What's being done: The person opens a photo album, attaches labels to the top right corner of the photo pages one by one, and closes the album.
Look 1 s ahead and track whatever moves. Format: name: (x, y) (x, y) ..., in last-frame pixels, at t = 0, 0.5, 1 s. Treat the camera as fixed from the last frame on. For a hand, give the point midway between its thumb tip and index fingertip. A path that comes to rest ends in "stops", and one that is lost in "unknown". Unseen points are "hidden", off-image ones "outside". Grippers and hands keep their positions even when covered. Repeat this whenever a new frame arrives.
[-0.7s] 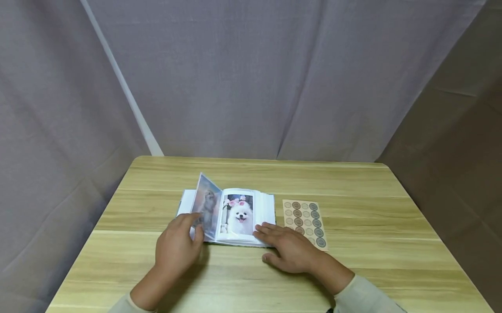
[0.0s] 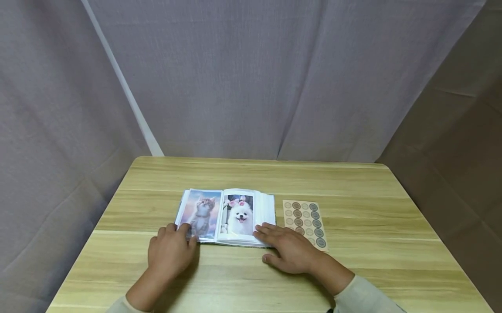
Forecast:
left hand: (201, 231) (203, 236) (214, 230)

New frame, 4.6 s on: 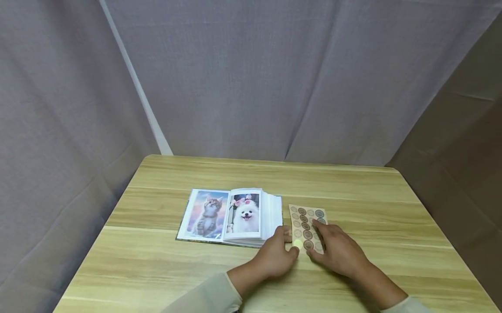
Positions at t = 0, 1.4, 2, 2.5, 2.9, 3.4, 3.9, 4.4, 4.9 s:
round tan sticker: (297, 233) (299, 238) (300, 238) (299, 238) (300, 239) (301, 240) (302, 240) (306, 239) (309, 238)
right hand: (319, 233) (310, 237) (310, 238) (311, 240) (311, 241) (313, 243) (314, 243) (318, 241) (321, 239)

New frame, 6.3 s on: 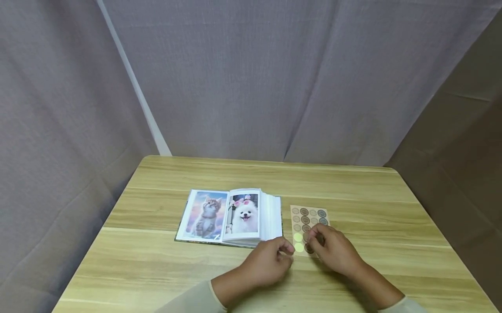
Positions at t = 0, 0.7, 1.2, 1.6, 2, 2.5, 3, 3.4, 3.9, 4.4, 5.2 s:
round tan sticker: (307, 236) (306, 233) (304, 230) (301, 225) (293, 221) (279, 215) (270, 210) (264, 206) (256, 202) (250, 199) (242, 196)
left hand: (299, 254) (260, 238) (258, 247) unknown
right hand: (316, 236) (317, 233) (314, 232) (309, 226) (300, 221) (291, 215) (281, 211) (275, 207) (267, 202) (260, 198) (253, 194)

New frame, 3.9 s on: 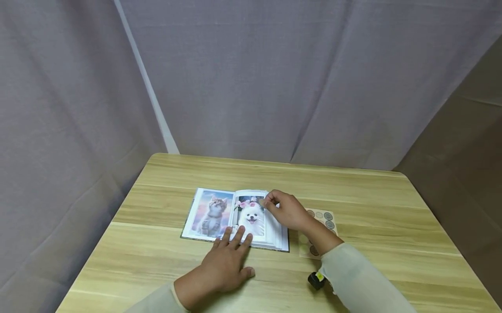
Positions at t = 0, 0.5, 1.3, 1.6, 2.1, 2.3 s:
round tan sticker: (262, 203) (255, 199) (247, 196) (244, 195) (239, 194) (239, 194)
right hand: (273, 203) (266, 199) (259, 195) (255, 194) (250, 192) (249, 191)

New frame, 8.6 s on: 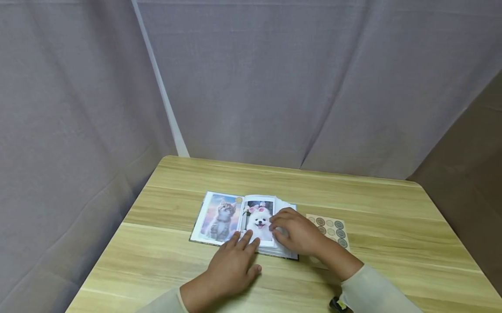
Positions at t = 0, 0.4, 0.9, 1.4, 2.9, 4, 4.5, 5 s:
left hand: (268, 250) (269, 249) (280, 255) (290, 262) (316, 265) (318, 243) (318, 239) (320, 245)
right hand: (279, 229) (292, 233) (312, 237) (327, 243) (338, 247) (337, 247) (336, 249) (333, 248)

